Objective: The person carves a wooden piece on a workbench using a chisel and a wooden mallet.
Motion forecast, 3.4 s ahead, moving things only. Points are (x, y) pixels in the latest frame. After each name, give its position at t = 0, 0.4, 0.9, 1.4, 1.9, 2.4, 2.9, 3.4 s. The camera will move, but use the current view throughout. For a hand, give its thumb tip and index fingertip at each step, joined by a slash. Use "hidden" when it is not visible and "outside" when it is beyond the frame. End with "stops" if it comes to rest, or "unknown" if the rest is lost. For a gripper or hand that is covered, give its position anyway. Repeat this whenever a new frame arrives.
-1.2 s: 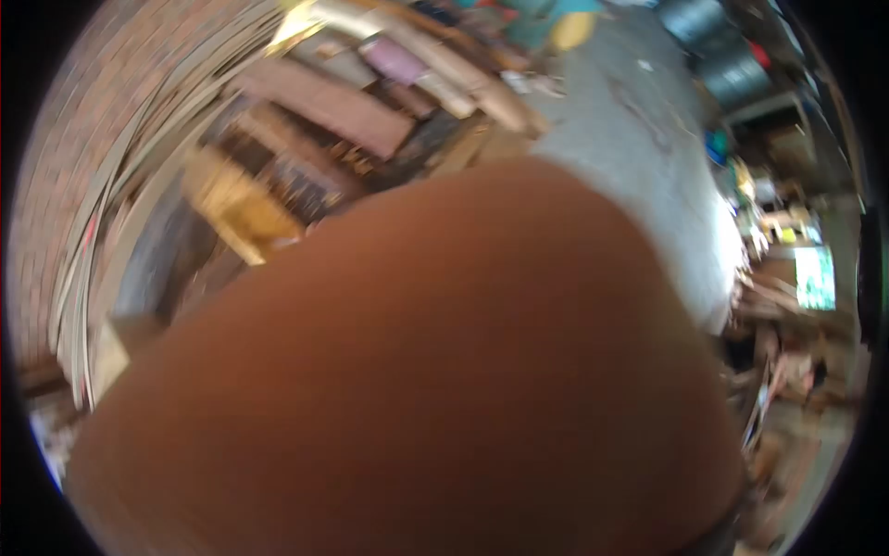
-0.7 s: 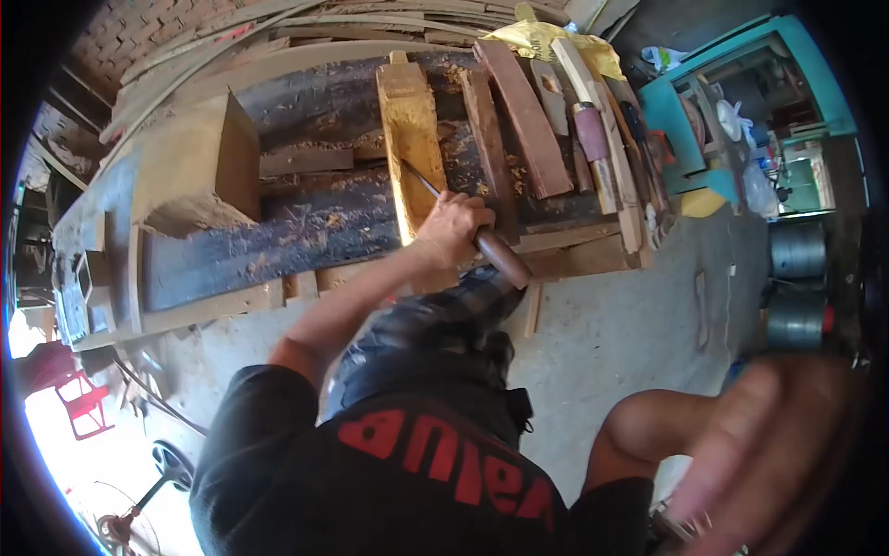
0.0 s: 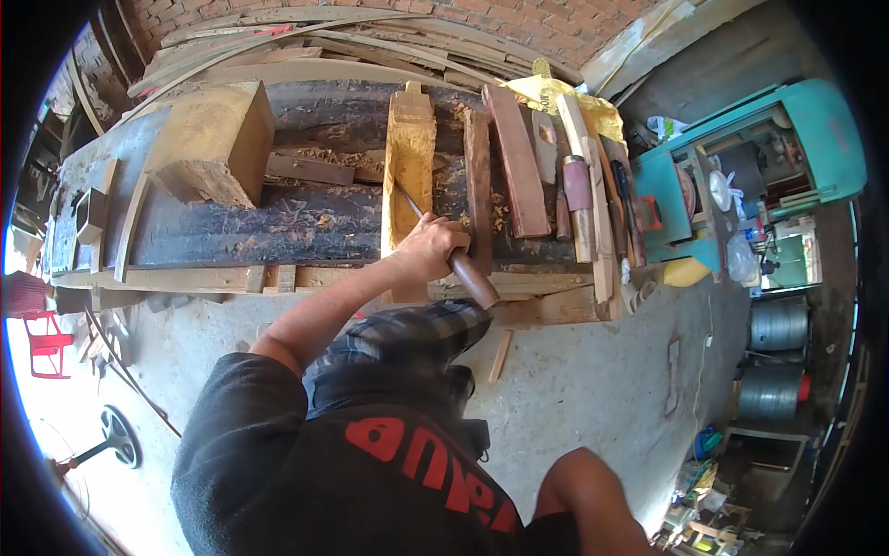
left hand: (453, 261)/(459, 253) (455, 258)/(463, 250) (453, 261)/(464, 250) (455, 262)/(465, 248) (463, 274)/(468, 251) (468, 273)/(469, 252) (466, 269)/(469, 248) (455, 264)/(461, 239)
right hand: outside outside outside outside/(652, 554) (581, 279)/(598, 242) (486, 249)/(501, 235) (472, 241)/(492, 228) (503, 241)/(499, 231)

